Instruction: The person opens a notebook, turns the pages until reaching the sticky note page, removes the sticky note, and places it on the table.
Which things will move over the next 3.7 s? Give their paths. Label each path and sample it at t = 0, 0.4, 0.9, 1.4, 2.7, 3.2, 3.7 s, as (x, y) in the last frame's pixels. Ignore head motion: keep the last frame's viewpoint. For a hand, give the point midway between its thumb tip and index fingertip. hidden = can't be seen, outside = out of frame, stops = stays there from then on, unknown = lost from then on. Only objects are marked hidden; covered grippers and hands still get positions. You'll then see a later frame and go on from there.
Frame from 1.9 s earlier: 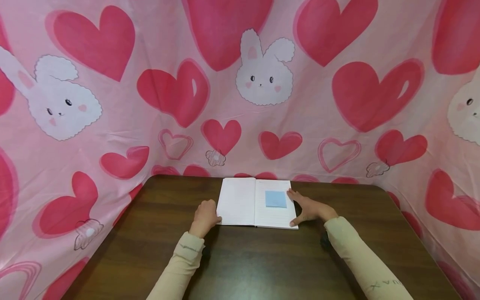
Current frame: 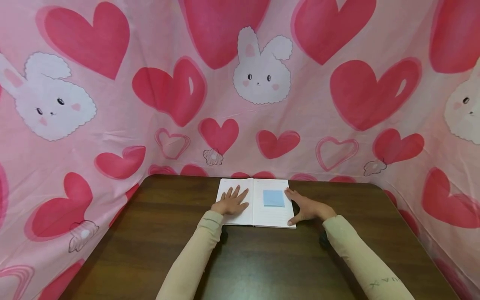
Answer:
light blue sticky note: (274, 198) (274, 198) (274, 198) (266, 197) (270, 194) (275, 192) (286, 186)
right hand: (287, 208) (277, 204) (266, 202) (268, 204) (271, 196) (278, 195) (290, 185)

